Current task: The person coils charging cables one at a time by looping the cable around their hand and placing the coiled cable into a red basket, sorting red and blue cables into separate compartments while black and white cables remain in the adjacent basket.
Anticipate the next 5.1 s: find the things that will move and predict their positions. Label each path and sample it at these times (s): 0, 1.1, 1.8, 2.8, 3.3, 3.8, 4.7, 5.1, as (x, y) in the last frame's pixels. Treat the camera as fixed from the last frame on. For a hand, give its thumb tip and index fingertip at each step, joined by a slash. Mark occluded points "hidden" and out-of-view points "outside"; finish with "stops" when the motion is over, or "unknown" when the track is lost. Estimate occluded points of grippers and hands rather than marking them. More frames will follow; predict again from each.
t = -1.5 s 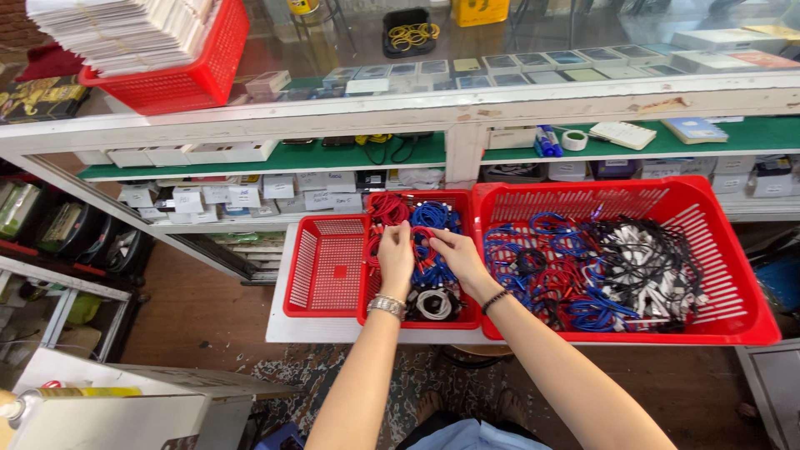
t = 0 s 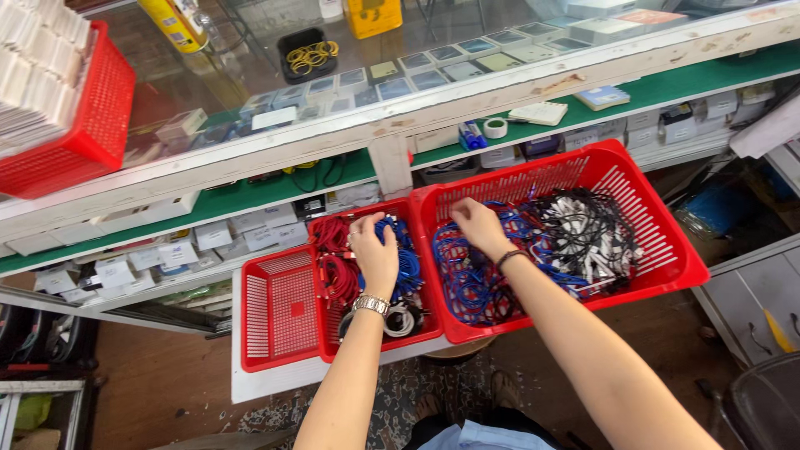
coiled black cable: hidden (426, 229) (393, 319) (362, 332) stops
long blue cable: (516, 226) (516, 226) (516, 226) (482, 209) (555, 161) (574, 170) (496, 190) (636, 160)
left hand: (387, 227)/(381, 216) (377, 248)/(382, 248) (379, 312)/(379, 301) (446, 233)/(451, 220) (481, 188)/(491, 193) (501, 215)/(501, 208) (477, 225)/(482, 222) (468, 242)/(460, 234)
right hand: (448, 207)/(451, 202) (429, 229)/(420, 221) (387, 305)/(381, 291) (484, 182)/(481, 196) (560, 115)/(557, 138) (574, 148)/(566, 154) (502, 186)/(499, 194) (634, 94)/(617, 108)

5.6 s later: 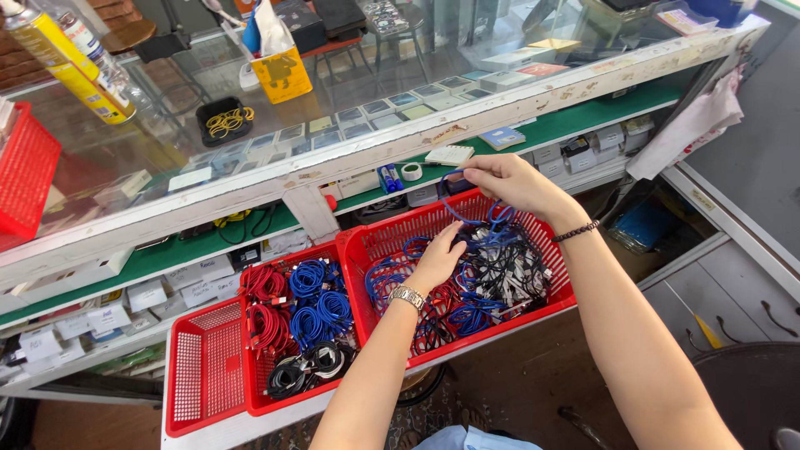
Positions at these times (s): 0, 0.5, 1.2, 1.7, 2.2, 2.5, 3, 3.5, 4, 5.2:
long blue cable: (481, 212) (473, 216) (452, 208) (422, 217) (438, 221) (419, 211) (392, 227) (378, 256) (400, 239) (363, 225)
left hand: (468, 241)/(464, 220) (435, 264)/(435, 263) (424, 208)/(429, 209) (326, 227)/(331, 227) (395, 220)/(395, 219) (379, 248)/(386, 258) (376, 258)/(388, 273) (339, 214)/(355, 212) (390, 242)/(404, 257) (381, 240)/(373, 231)
right hand: (467, 174)/(455, 178) (478, 168)/(481, 178) (466, 209)/(466, 226) (496, 208)/(508, 229) (480, 209)/(481, 188) (466, 179)/(463, 181) (412, 198)/(412, 197) (398, 275)/(399, 280) (422, 210)/(420, 211) (457, 226)/(455, 235)

